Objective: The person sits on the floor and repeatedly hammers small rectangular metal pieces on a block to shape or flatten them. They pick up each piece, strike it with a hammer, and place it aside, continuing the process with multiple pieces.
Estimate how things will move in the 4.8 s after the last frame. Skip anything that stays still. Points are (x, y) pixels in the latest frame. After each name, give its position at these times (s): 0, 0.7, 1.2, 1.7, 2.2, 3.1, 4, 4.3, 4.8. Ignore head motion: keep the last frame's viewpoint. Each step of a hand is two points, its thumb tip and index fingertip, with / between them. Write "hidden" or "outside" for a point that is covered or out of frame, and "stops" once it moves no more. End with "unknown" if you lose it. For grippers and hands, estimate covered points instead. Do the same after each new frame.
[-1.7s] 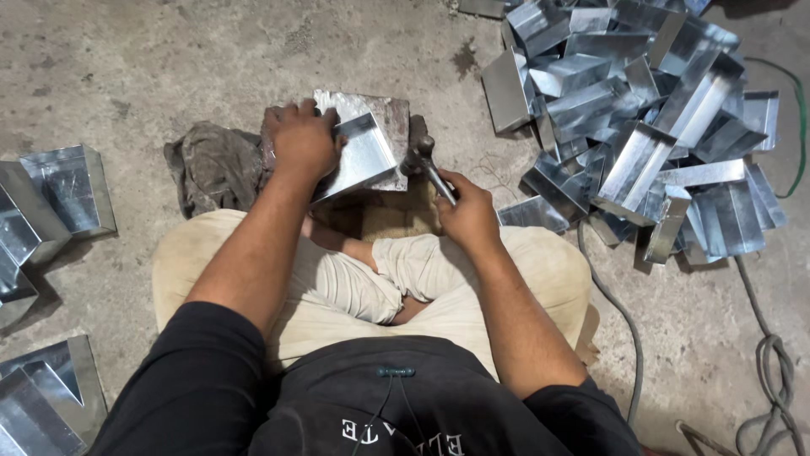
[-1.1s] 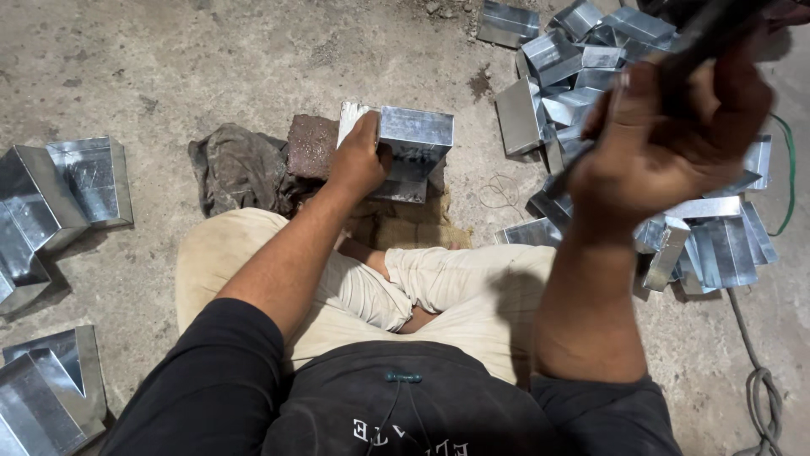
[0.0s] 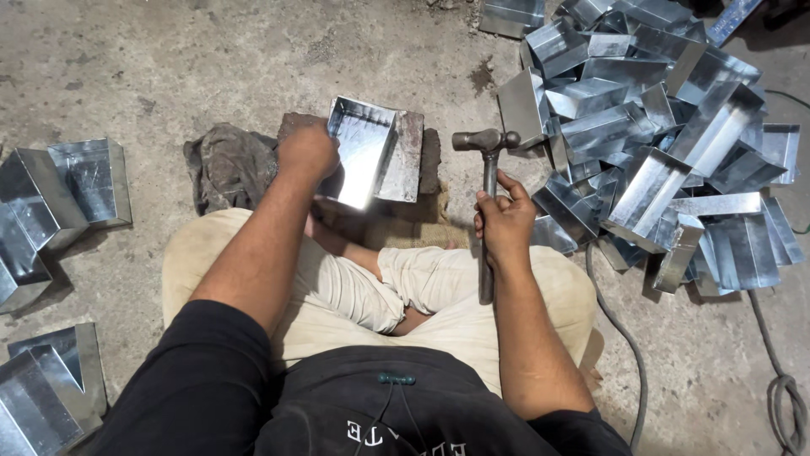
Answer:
ball-peen hammer: (489, 177) (526, 122) (396, 109) (530, 116) (443, 152) (442, 162) (441, 193) (420, 188) (426, 199)
shallow sheet-metal tray: (358, 152) (399, 148) (394, 146) (350, 141) (340, 145) (350, 138) (336, 166) (336, 148) (370, 154)
left hand: (334, 139)/(320, 118) (364, 152)/(356, 105) (372, 147)/(368, 115) (359, 135)/(371, 127) (351, 135)/(361, 120) (362, 134)/(344, 103) (310, 145)/(318, 126) (312, 129)/(304, 110) (355, 133)/(344, 113)
right hand: (478, 193)/(494, 172) (518, 166)/(550, 125) (410, 145)/(405, 99) (513, 156)/(534, 134) (445, 178)/(456, 149) (441, 192)/(451, 165) (435, 200)/(447, 178) (414, 196)/(425, 173) (422, 175)/(436, 160)

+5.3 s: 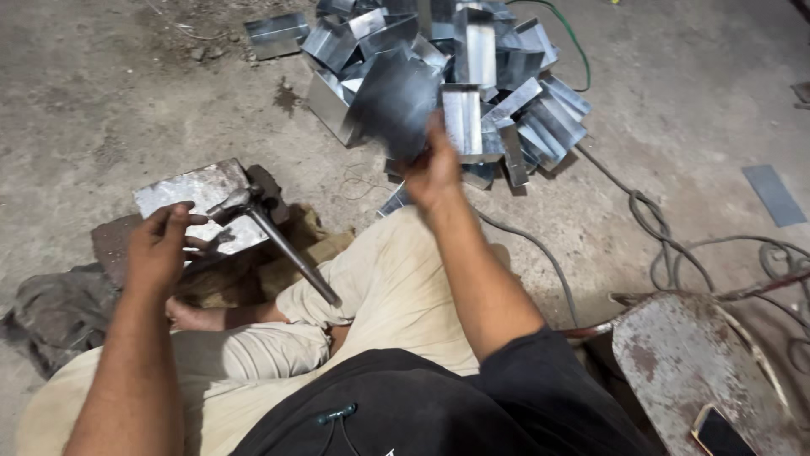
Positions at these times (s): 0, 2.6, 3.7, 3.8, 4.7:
ball-peen hammer: (266, 228) (267, 225) (320, 153) (296, 179) (271, 222)
right hand: (431, 115)/(409, 114) (273, 245)/(283, 205) (313, 220)/(322, 177) (298, 230)/(299, 189) (305, 253)/(290, 219)

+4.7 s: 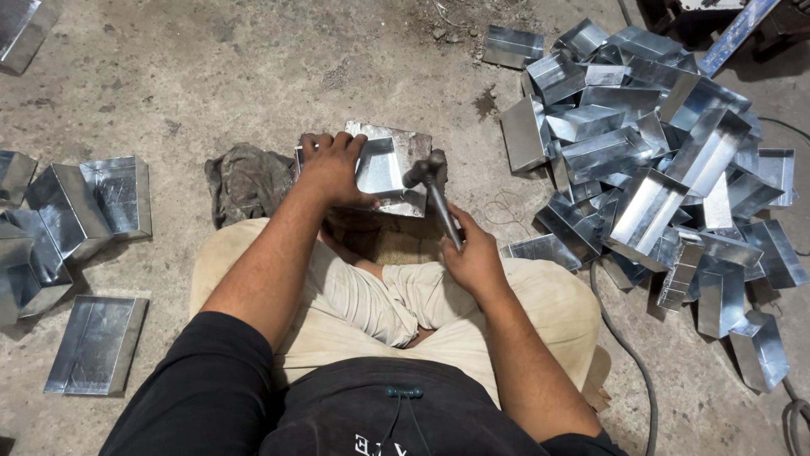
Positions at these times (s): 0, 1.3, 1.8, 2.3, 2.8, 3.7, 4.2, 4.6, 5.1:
ball-peen hammer: (438, 200) (444, 79) (443, 97) (435, 139) (488, 187) (455, 171) (503, 167) (580, 223) (549, 151)
shallow sheet-metal tray: (354, 170) (407, 173) (406, 169) (399, 167) (376, 193) (352, 161) (352, 168) (347, 201) (388, 144)
left hand: (375, 209)/(361, 137) (383, 179)/(377, 143) (383, 168)/(377, 140) (374, 167)/(369, 141) (374, 171)/(382, 160) (383, 151)/(368, 121) (363, 209)/(364, 132) (365, 193)/(355, 197) (387, 194)/(361, 109)
right hand: (448, 242)/(451, 205) (458, 160)/(464, 110) (457, 176)/(465, 133) (448, 199)/(463, 156) (472, 211)/(476, 199) (455, 203)/(463, 176) (489, 203)/(511, 174) (532, 223)/(536, 213) (528, 186)/(559, 156)

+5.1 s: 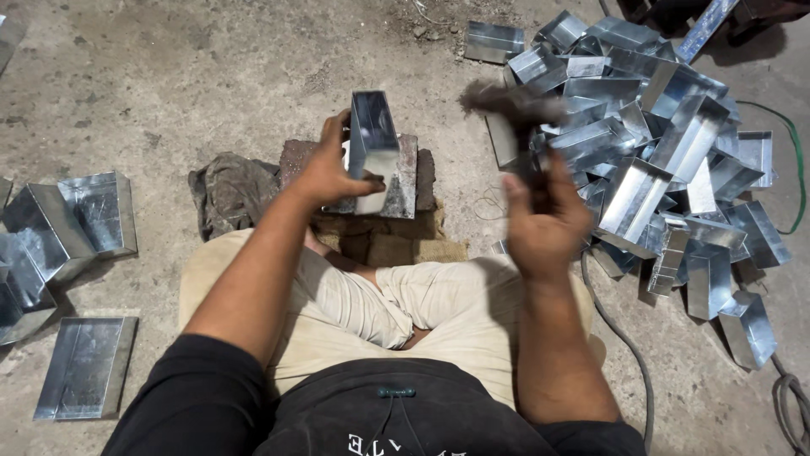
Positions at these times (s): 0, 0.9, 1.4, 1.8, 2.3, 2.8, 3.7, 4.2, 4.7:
ball-peen hammer: (529, 146) (447, 181) (459, 168) (435, 191) (451, 190) (541, 117) (532, 114) (436, 158) (441, 168)
shallow sheet-metal tray: (373, 146) (378, 141) (348, 167) (344, 166) (343, 176) (384, 156) (345, 161) (334, 163) (335, 172)
left hand: (374, 195)/(345, 112) (386, 189)/(350, 108) (357, 206)/(359, 134) (377, 185)/(345, 127) (314, 176)/(301, 134) (355, 166)/(342, 124) (356, 155)/(368, 146) (346, 161)/(354, 154) (338, 150)/(335, 117)
right hand: (509, 181)/(538, 150) (448, 209)/(457, 179) (453, 196)/(461, 175) (437, 210)/(442, 184) (448, 210)/(457, 187) (521, 163)/(548, 134) (510, 151)/(534, 124) (433, 183)/(440, 157) (438, 191)/(450, 164)

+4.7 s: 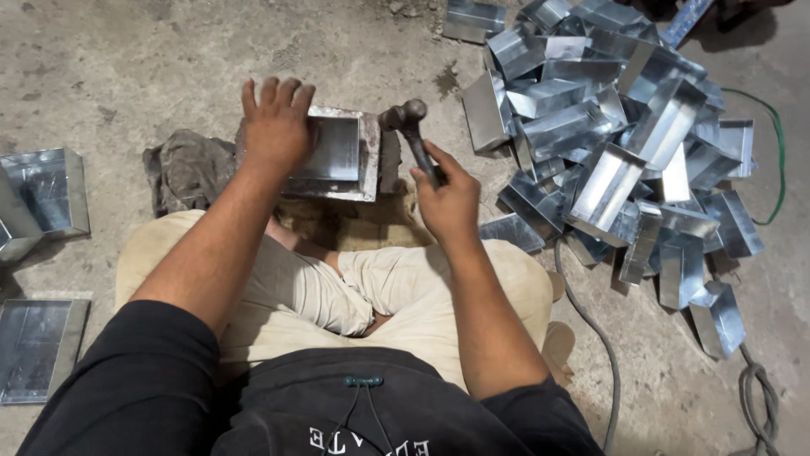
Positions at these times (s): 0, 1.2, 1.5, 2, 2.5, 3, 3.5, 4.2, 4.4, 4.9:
ball-peen hammer: (418, 146) (419, 157) (599, 127) (422, 148) (432, 159) (436, 163) (433, 173) (396, 183) (388, 188) (406, 184)
shallow sheet-metal tray: (310, 149) (321, 146) (321, 169) (313, 166) (321, 141) (331, 145) (313, 159) (319, 131) (298, 137) hidden
left hand: (313, 126)/(310, 91) (337, 173)/(312, 100) (321, 175)/(302, 117) (319, 168)/(292, 116) (346, 182)/(318, 101) (347, 163)/(339, 118) (310, 138)/(321, 117) (317, 176)/(292, 95) (307, 165)/(282, 94) (321, 141)/(322, 97)
right hand: (414, 169)/(427, 142) (418, 177)/(427, 149) (560, 162)/(608, 136) (419, 180)/(429, 150) (431, 187)/(446, 154) (433, 189)/(447, 160) (425, 189)/(438, 165) (387, 200)/(400, 172) (379, 204)/(400, 155) (564, 187)/(606, 142)

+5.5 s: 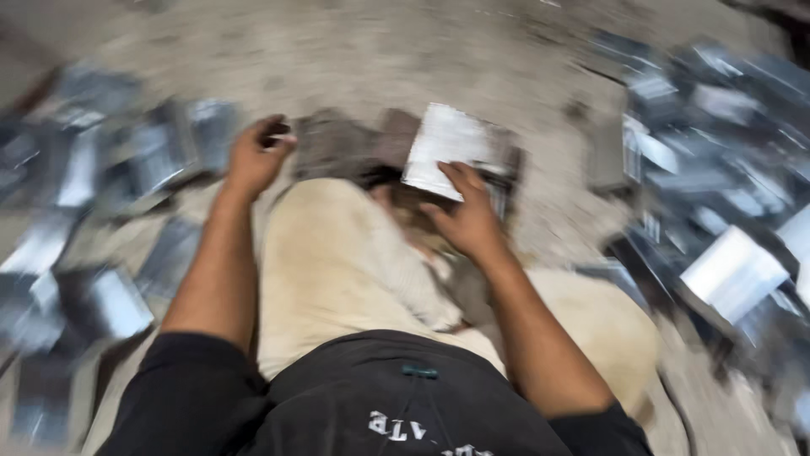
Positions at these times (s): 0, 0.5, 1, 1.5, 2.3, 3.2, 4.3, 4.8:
ball-peen hammer: (492, 202) (492, 202) (483, 198) (493, 190) (492, 150) (530, 162) (581, 112) (560, 148)
shallow sheet-metal tray: (171, 257) (174, 243) (335, 89) (420, 111) (425, 106) (447, 106) (424, 106) (430, 117)
left hand: (294, 143)/(282, 120) (210, 260)/(197, 252) (310, 136)/(319, 124) (419, 156)/(420, 102) (419, 162)/(421, 92) (418, 121)/(426, 88) (426, 122)/(445, 111) (433, 129)/(427, 92)
right hand: (425, 207)/(442, 162) (407, 215)/(414, 173) (471, 197)/(505, 164) (488, 202)/(494, 184) (488, 184)/(497, 150) (525, 193)/(541, 156) (560, 152)/(592, 119) (544, 178)/(569, 150)

